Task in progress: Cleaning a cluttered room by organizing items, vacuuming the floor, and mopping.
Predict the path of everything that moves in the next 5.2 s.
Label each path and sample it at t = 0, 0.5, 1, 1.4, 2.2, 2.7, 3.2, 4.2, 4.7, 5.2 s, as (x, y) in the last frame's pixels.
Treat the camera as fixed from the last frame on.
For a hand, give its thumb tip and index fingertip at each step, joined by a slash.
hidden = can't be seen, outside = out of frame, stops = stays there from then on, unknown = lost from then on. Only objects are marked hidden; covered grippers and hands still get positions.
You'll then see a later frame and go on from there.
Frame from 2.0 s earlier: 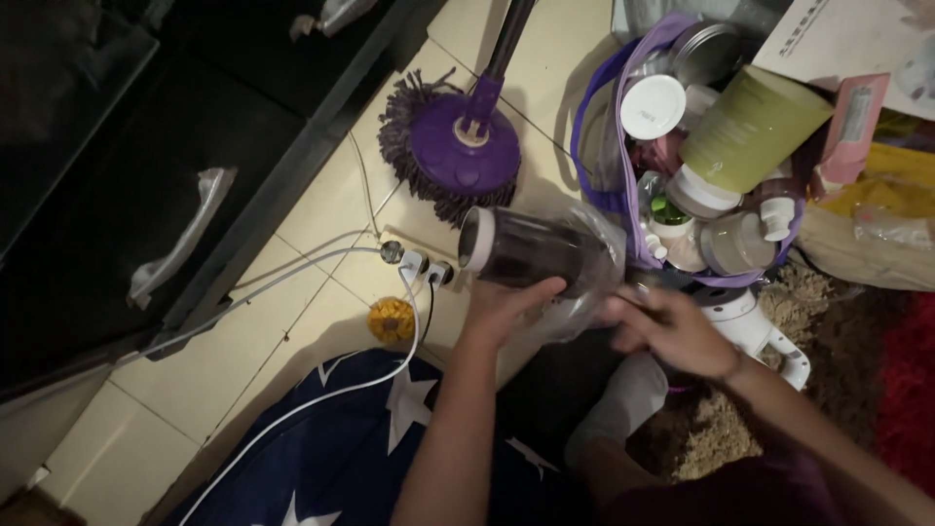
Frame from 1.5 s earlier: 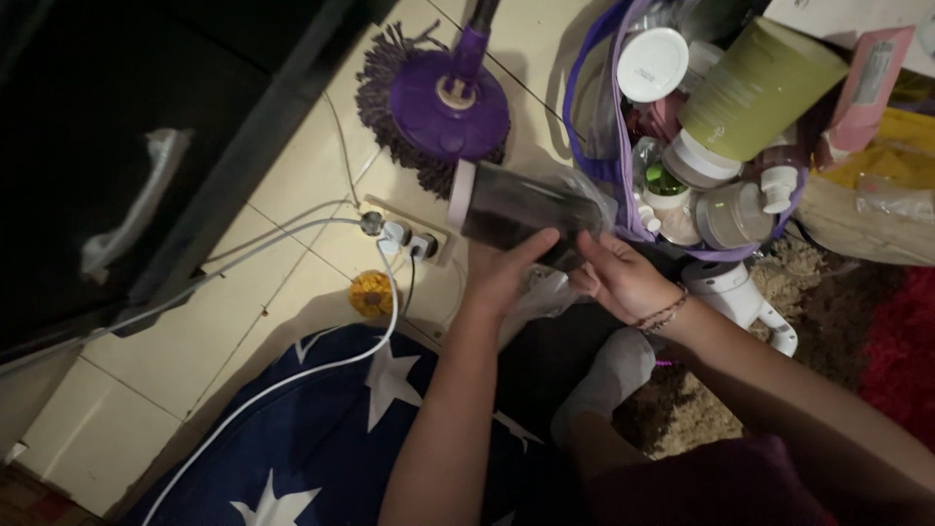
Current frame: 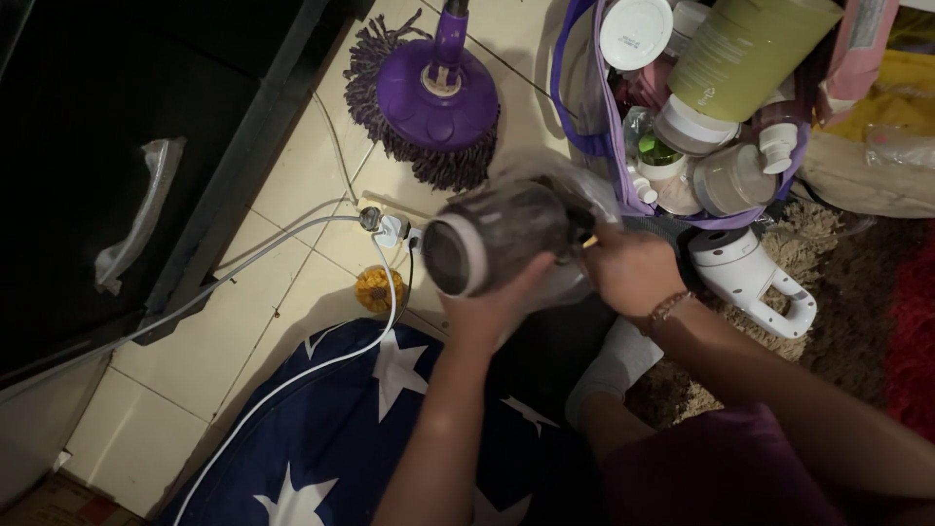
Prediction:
translucent vacuum dust canister: (500, 237) (487, 241) (507, 245) (506, 253) (496, 236) (480, 233) (476, 235) (460, 225) (443, 220) (512, 237)
white handheld vacuum body: (748, 279) (748, 279) (748, 279) (748, 279) (738, 291) (677, 316) (706, 291) (737, 312) stops
left hand: (544, 258)/(474, 206) (503, 246)/(475, 224) (498, 245)/(517, 227) (490, 247)/(528, 228) (460, 230)/(512, 211) (434, 232)/(491, 207) (431, 231)/(485, 207) (458, 240)/(443, 207) (460, 242)/(426, 207) (524, 259)/(493, 221)
right hand: (590, 265)/(596, 265) (572, 251)/(577, 252) (550, 288)/(549, 254) (558, 266)/(599, 276) (715, 327)/(751, 333) (685, 356)/(703, 338) (700, 329)/(733, 313) (583, 268)/(585, 267) (556, 270)/(550, 235) (554, 281)/(531, 266)

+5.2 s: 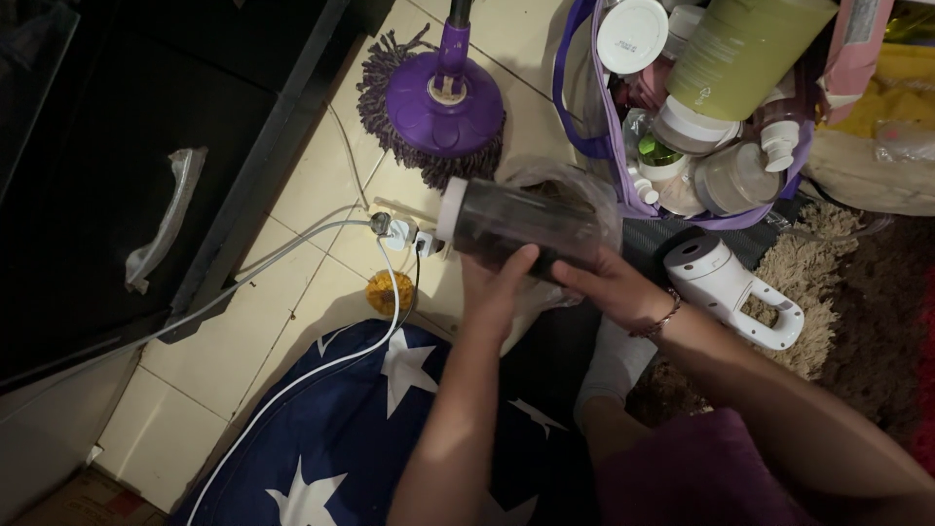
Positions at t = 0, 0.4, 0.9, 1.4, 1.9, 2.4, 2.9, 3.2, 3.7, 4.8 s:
translucent vacuum dust canister: (519, 231) (508, 241) (473, 242) (484, 257) (464, 254) (467, 262) (476, 244) (506, 252) (521, 253) (520, 257)
small pleated vacuum filter: hidden hidden (577, 253) (539, 241) (537, 271) (541, 281) (577, 256) hidden hidden hidden
left hand: (530, 250)/(500, 216) (519, 258)/(482, 227) (477, 256)/(454, 223) (460, 259)/(484, 240) (433, 256)/(461, 237) (441, 256)/(464, 233) (470, 253)/(462, 226) (505, 266)/(496, 241) (516, 261)/(505, 234) (522, 271)/(501, 243)
right hand: (560, 272)/(538, 259) (571, 261)/(547, 269) (559, 277)/(560, 263) (560, 285)/(559, 280) (551, 297)/(543, 286) (562, 293)/(554, 292) (604, 270)/(601, 268) (588, 281)/(586, 269) (607, 277)/(571, 257) (631, 275)/(612, 259)

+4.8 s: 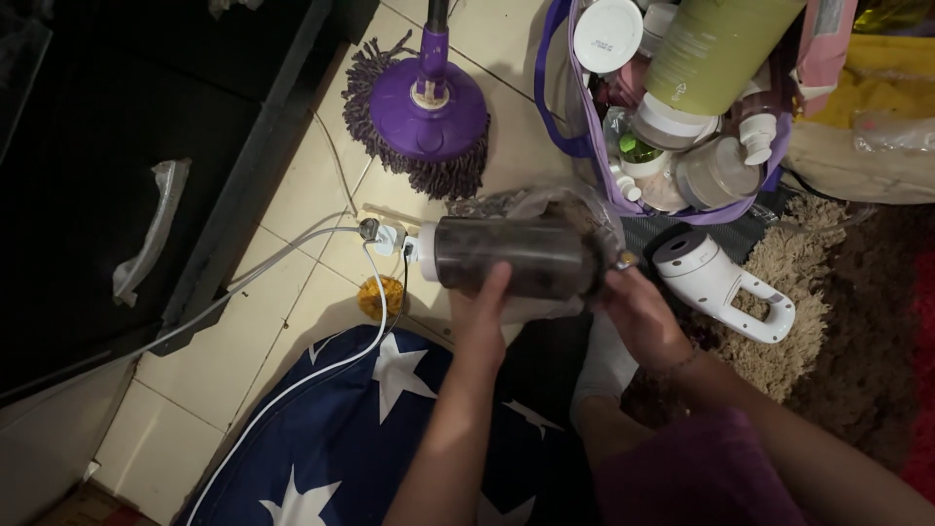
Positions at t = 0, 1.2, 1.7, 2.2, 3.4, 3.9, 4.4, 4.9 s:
translucent vacuum dust canister: (505, 257) (494, 254) (495, 245) (477, 235) (466, 241) (447, 250) (447, 241) (435, 242)
white handheld vacuum body: (719, 285) (703, 286) (645, 320) (595, 292) (576, 300) (574, 306) (578, 296) (565, 292)
left hand: (507, 271)/(487, 245) (493, 258)/(486, 241) (484, 254)/(488, 229) (473, 242)/(474, 214) (473, 232)/(479, 218) (445, 258)/(473, 219) (454, 252)/(471, 223) (432, 255)/(457, 228)
right hand: (616, 272)/(597, 257) (697, 306)/(742, 295) (672, 368)/(674, 331) (616, 347)/(620, 322) (590, 343)/(610, 323) (591, 347)/(618, 327) (590, 338)/(603, 301) (584, 335)/(596, 306)

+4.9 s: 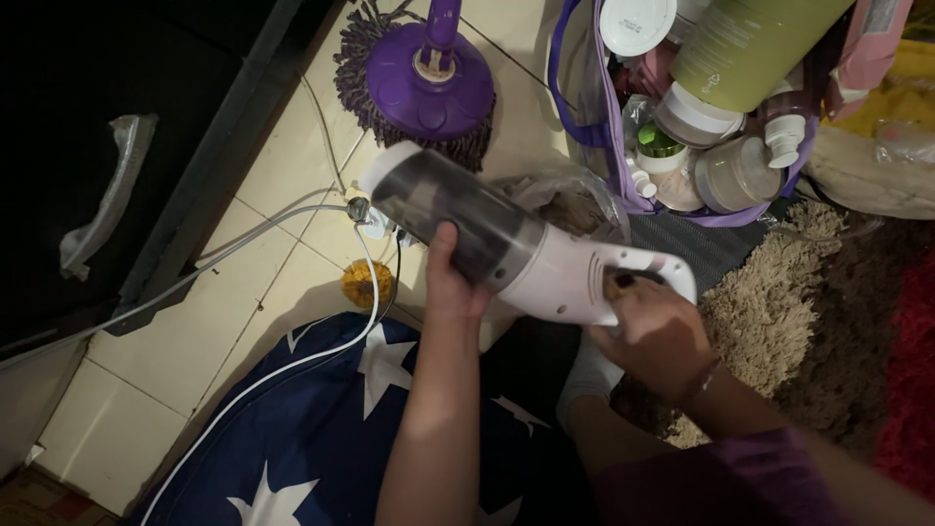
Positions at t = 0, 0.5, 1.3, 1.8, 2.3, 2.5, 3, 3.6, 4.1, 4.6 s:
translucent vacuum dust canister: (453, 216) (457, 215) (472, 213) (568, 214) (608, 235) (599, 233) (530, 203) stops
white handheld vacuum body: (581, 279) (575, 290) (561, 298) (696, 262) (685, 288) (676, 279) (657, 260) stops
purple spin mop: (430, 80) (430, 80) (430, 80) (430, 80) (430, 80) (430, 80) (430, 80) (403, 97) (331, 44) (225, 172)
clear plastic trash bag: (574, 209) (574, 209) (574, 209) (574, 209) (519, 252) (510, 257) (504, 263) stops
left hand: (445, 231)/(470, 205) (461, 230)/(480, 208) (490, 225)/(501, 203) (491, 241)/(474, 214) (570, 264)/(568, 250) (531, 275)/(526, 265) (419, 171)/(396, 138) (384, 148)/(348, 113) (9, 100)/(22, 56) unknown
right hand: (596, 325)/(611, 296) (579, 346)/(613, 330) (587, 349)/(574, 327) (722, 307)/(728, 292) (710, 315)/(703, 295) (703, 302)/(712, 287) (638, 188)/(652, 200) outside unknown

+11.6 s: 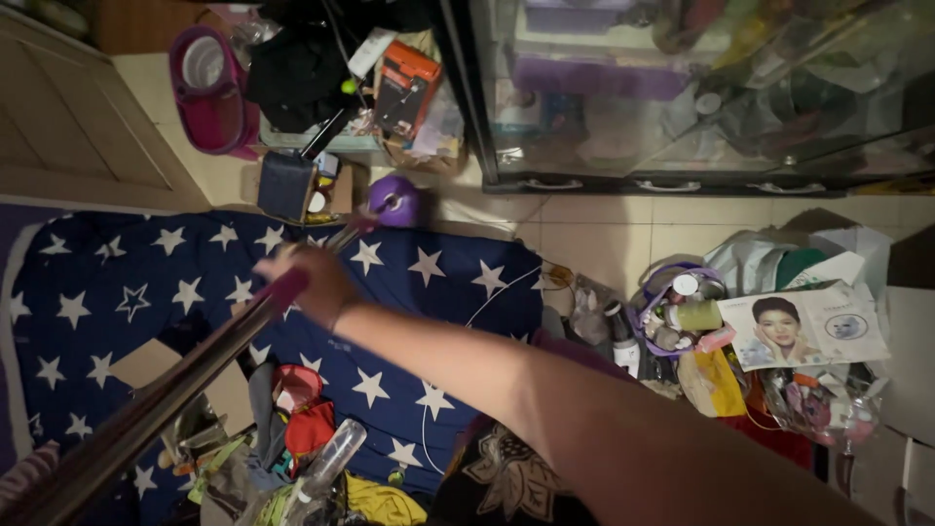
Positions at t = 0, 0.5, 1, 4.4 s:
purple spin mop: (393, 202) (427, 187) (533, 227) (415, 217)
right hand: (261, 273)/(279, 285) (334, 272)/(344, 276) (418, 290)/(428, 279) (349, 308)/(361, 310)

